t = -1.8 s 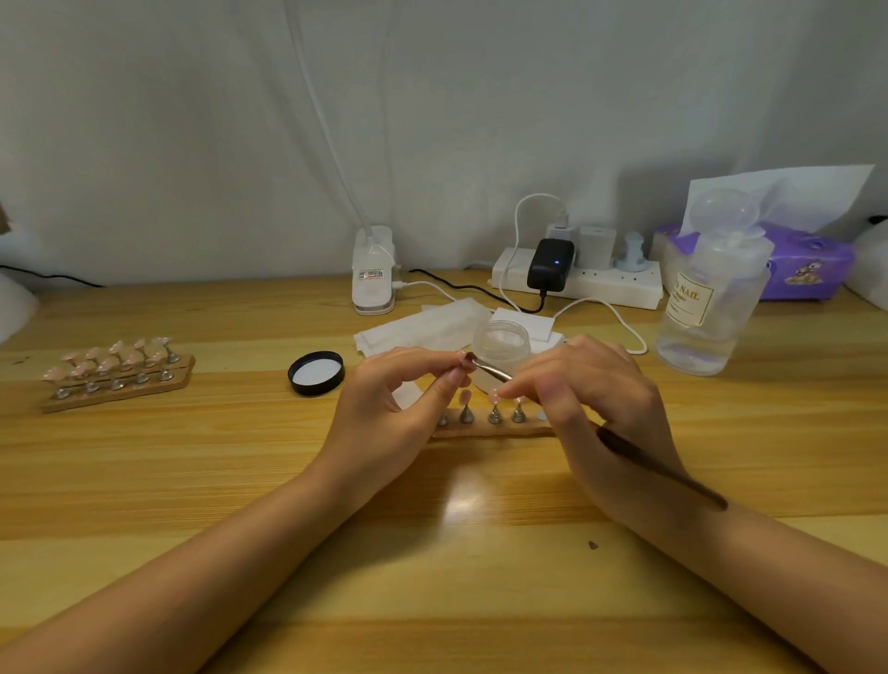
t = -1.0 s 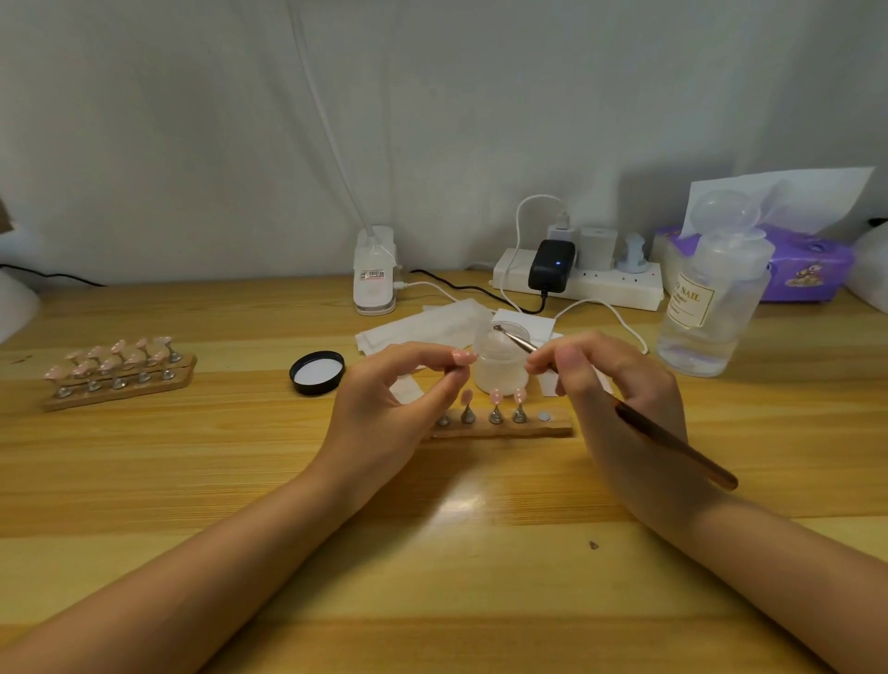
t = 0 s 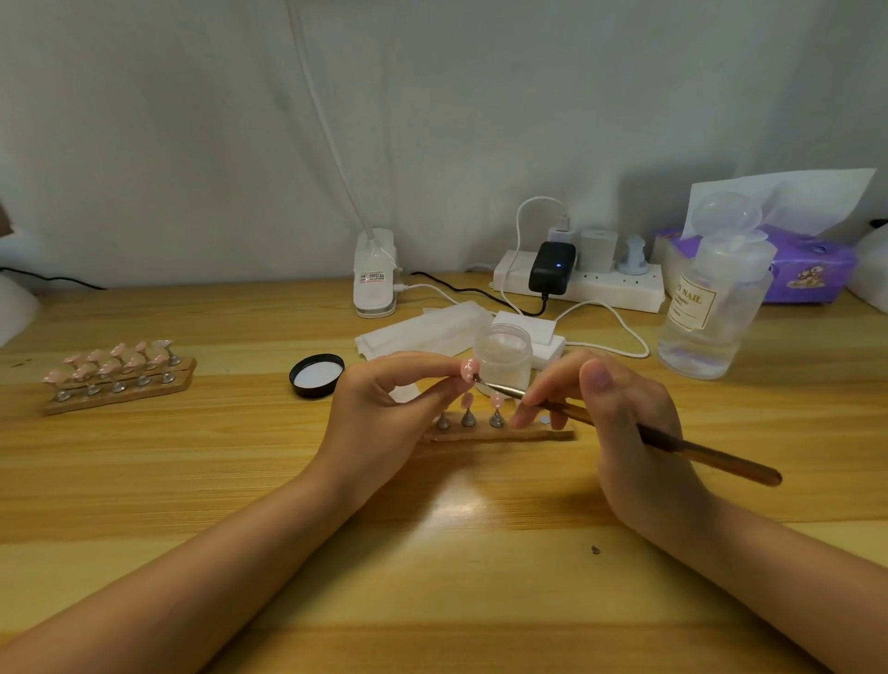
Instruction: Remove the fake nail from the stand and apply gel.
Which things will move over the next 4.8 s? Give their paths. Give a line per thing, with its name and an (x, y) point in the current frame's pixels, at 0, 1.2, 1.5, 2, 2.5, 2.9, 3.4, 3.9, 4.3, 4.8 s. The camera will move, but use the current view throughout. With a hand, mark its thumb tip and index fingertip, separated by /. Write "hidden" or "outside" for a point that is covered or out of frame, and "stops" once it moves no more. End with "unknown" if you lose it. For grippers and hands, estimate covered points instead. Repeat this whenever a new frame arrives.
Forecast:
brown-handled nail brush: (633, 432) (631, 422) (630, 443) (635, 441) (637, 437) (639, 437) (633, 432) (619, 431) (616, 431) (609, 432)
right hand: (587, 348)/(520, 400) (580, 348)/(522, 389) (564, 366)/(513, 422) (571, 366)/(526, 415) (574, 361)/(532, 406) (580, 359)/(537, 420) (568, 352)/(530, 405) (557, 353)/(516, 400) (557, 351)/(515, 392) (550, 360)/(508, 395)

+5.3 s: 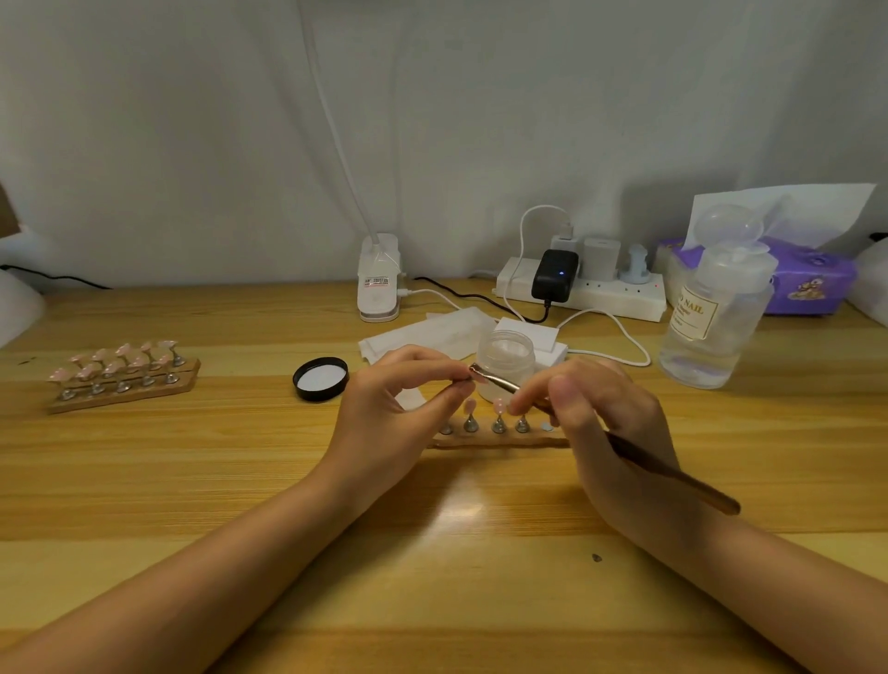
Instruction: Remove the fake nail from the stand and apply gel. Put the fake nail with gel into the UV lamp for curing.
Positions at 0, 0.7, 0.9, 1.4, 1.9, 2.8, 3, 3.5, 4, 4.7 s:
brown-handled nail brush: (608, 439) (597, 413) (579, 413) (582, 416) (634, 388) (608, 415) (603, 414) (616, 405) (648, 438) (692, 311)
pink fake nail on metal peg: (476, 375) (485, 377) (495, 386) (507, 404) (556, 371) (552, 408) (550, 407) (549, 408) (540, 395) (552, 381)
wooden nail stand: (498, 439) (498, 439) (498, 439) (498, 439) (498, 439) (498, 439) (498, 439) (499, 435) (491, 423) (502, 409)
left hand: (471, 386)/(485, 360) (486, 398)/(489, 368) (495, 402)/(471, 367) (508, 421)/(485, 361) (509, 424)/(489, 347) (496, 444)/(482, 366) (487, 439)/(477, 366) (483, 439)/(480, 366) (476, 429)/(473, 368) (485, 431)/(478, 373)
right hand: (548, 362)/(513, 400) (508, 372)/(507, 372) (481, 415)/(504, 372) (488, 417)/(505, 385) (536, 376)/(555, 354) (540, 415)/(545, 394) (537, 418)/(546, 394) (524, 402)/(554, 367) (594, 360)/(548, 422) (611, 276)/(614, 269)

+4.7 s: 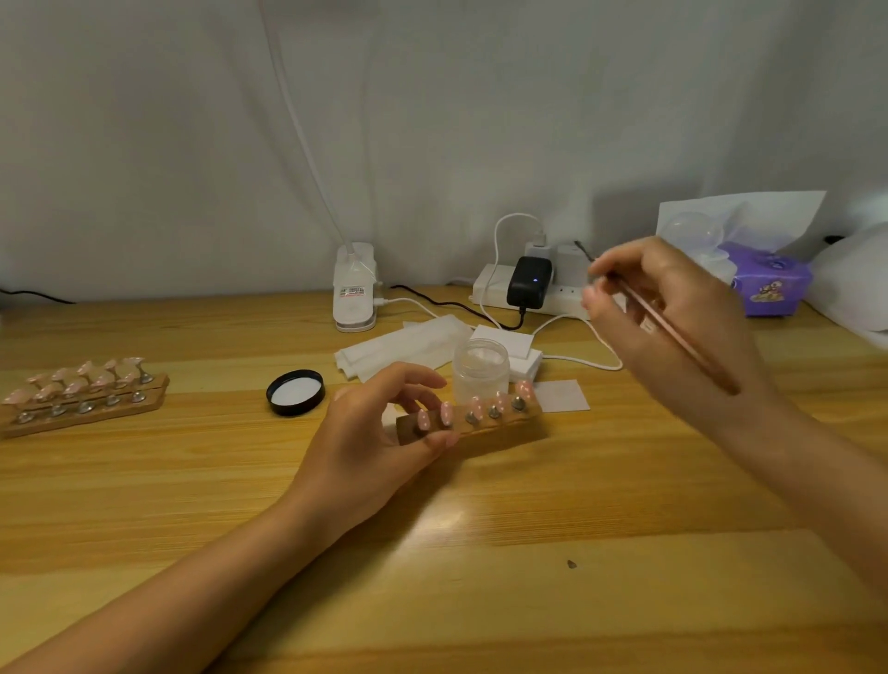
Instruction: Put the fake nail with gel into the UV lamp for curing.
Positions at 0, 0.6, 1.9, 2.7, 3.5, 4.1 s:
brown-handled nail brush: (656, 318) (593, 465) (602, 419) stops
pink fake nail on metal peg: (523, 391) (554, 331) outside hidden hidden hidden
wooden nail stand: (472, 422) (521, 370) outside outside outside outside
left hand: (460, 442)/(451, 384) (488, 412)/(442, 340) outside outside unknown
right hand: (578, 286)/(581, 279) (580, 412)/(543, 392) outside outside unknown

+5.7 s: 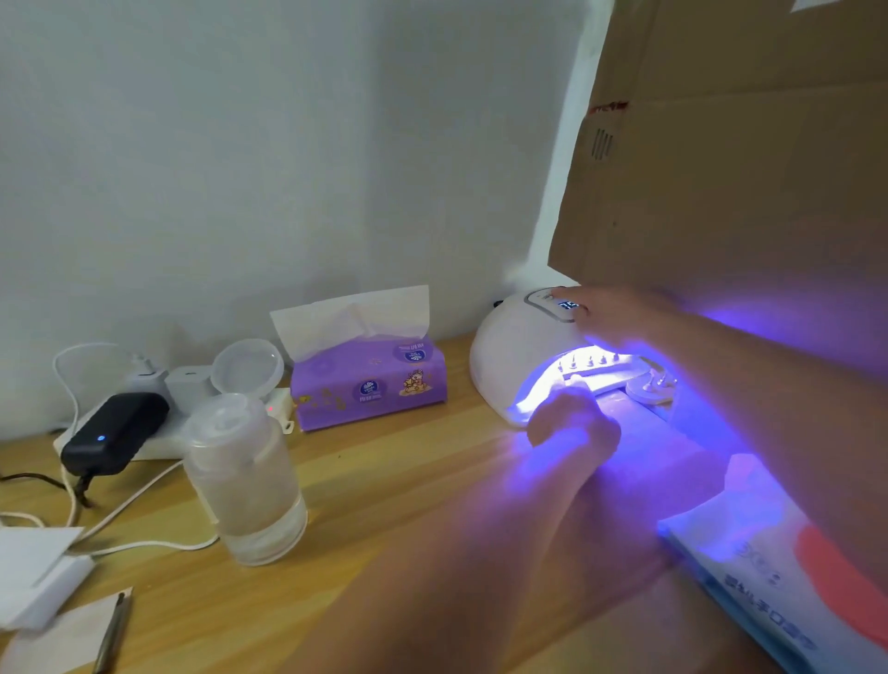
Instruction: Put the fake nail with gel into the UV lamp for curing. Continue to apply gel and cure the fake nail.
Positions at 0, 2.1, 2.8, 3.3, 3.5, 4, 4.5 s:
brown-handled nail brush: (105, 650) (105, 650) outside outside outside outside outside
left hand: (583, 407)/(578, 378) outside outside outside unknown
right hand: (584, 304)/(551, 299) (433, 226)/(450, 233) outside outside outside outside outside

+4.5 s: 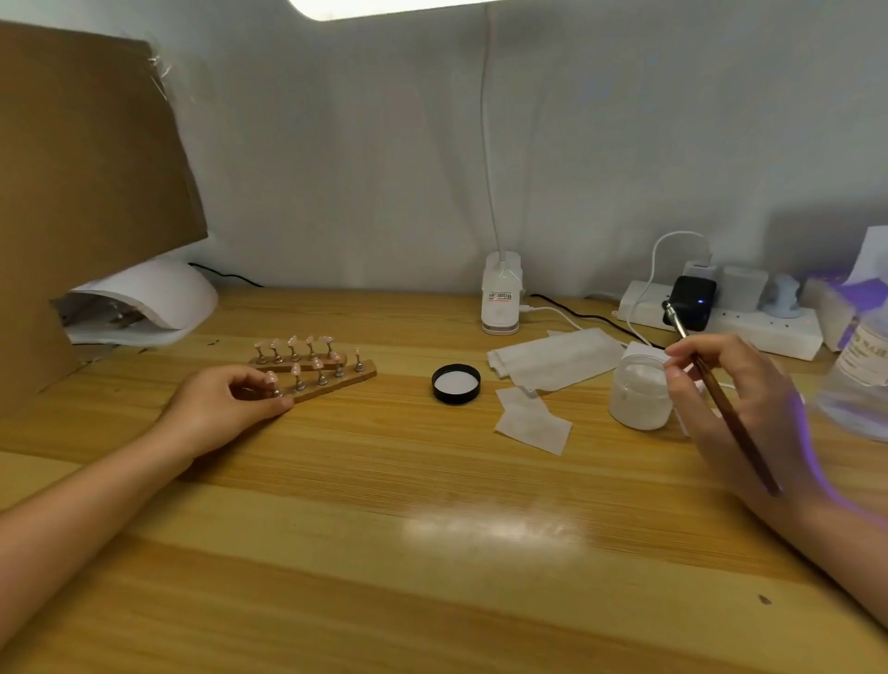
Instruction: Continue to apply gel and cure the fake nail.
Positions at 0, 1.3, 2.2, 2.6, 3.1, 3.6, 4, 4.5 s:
brown-handled nail brush: (721, 400) (884, 332) (710, 304) (784, 322) (825, 326) (858, 343) (797, 472) (788, 476)
wooden nail stand: (319, 385) (659, 446) (673, 441) stops
pink fake nail on metal peg: (272, 378) (602, 411) (603, 411) (603, 411) (603, 411) (605, 412) stops
left hand: (296, 398)/(283, 378) (622, 447)/(622, 416) (609, 433)/(623, 414) (619, 439)/(616, 417) (617, 438)/(613, 413) (611, 433)/(625, 418) (627, 432)/(623, 418) (615, 430)/(618, 419)
right hand: (667, 367)/(662, 349) (776, 273)/(748, 312) (629, 293)/(669, 321) (713, 288)/(724, 327) (747, 290)/(750, 328) (792, 289)/(771, 328) (698, 405)/(660, 427) (722, 403)/(653, 441)

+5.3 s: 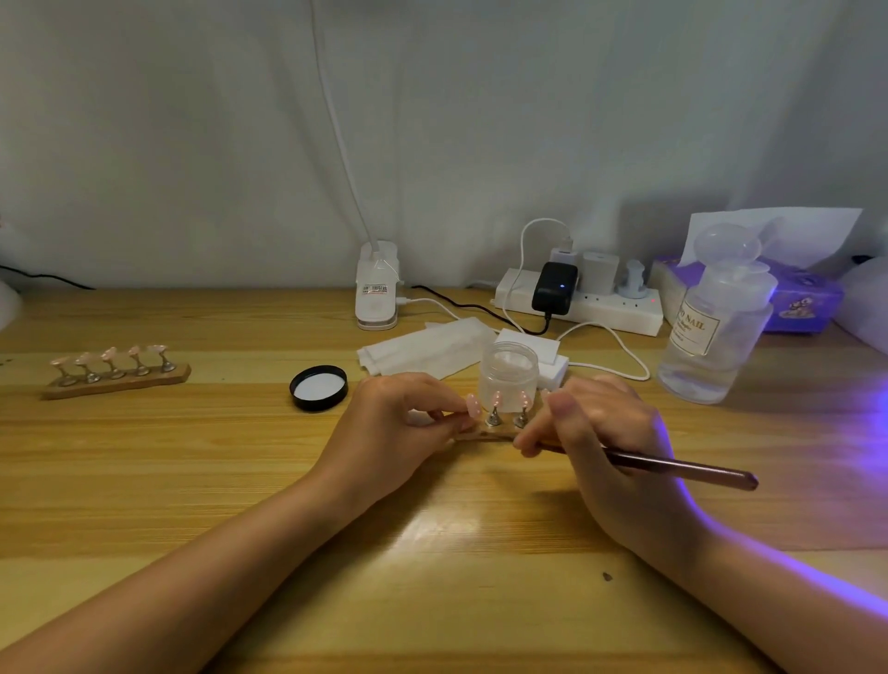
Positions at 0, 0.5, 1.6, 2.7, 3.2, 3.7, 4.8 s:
brown-handled nail brush: (617, 459) (606, 442) (616, 445) (620, 444) (614, 443) (615, 437) (607, 463)
left hand: (474, 421)/(488, 395) (469, 413)/(486, 391) (470, 415)/(485, 391) (468, 412)/(484, 388) (473, 415)/(488, 395) (478, 403)/(479, 398) (473, 409)/(480, 397)
right hand: (565, 385)/(516, 436) (562, 371)/(508, 402) (575, 372)/(514, 410) (568, 375)/(520, 425) (556, 372)/(511, 415) (564, 372)/(519, 402) (540, 389)/(504, 435)

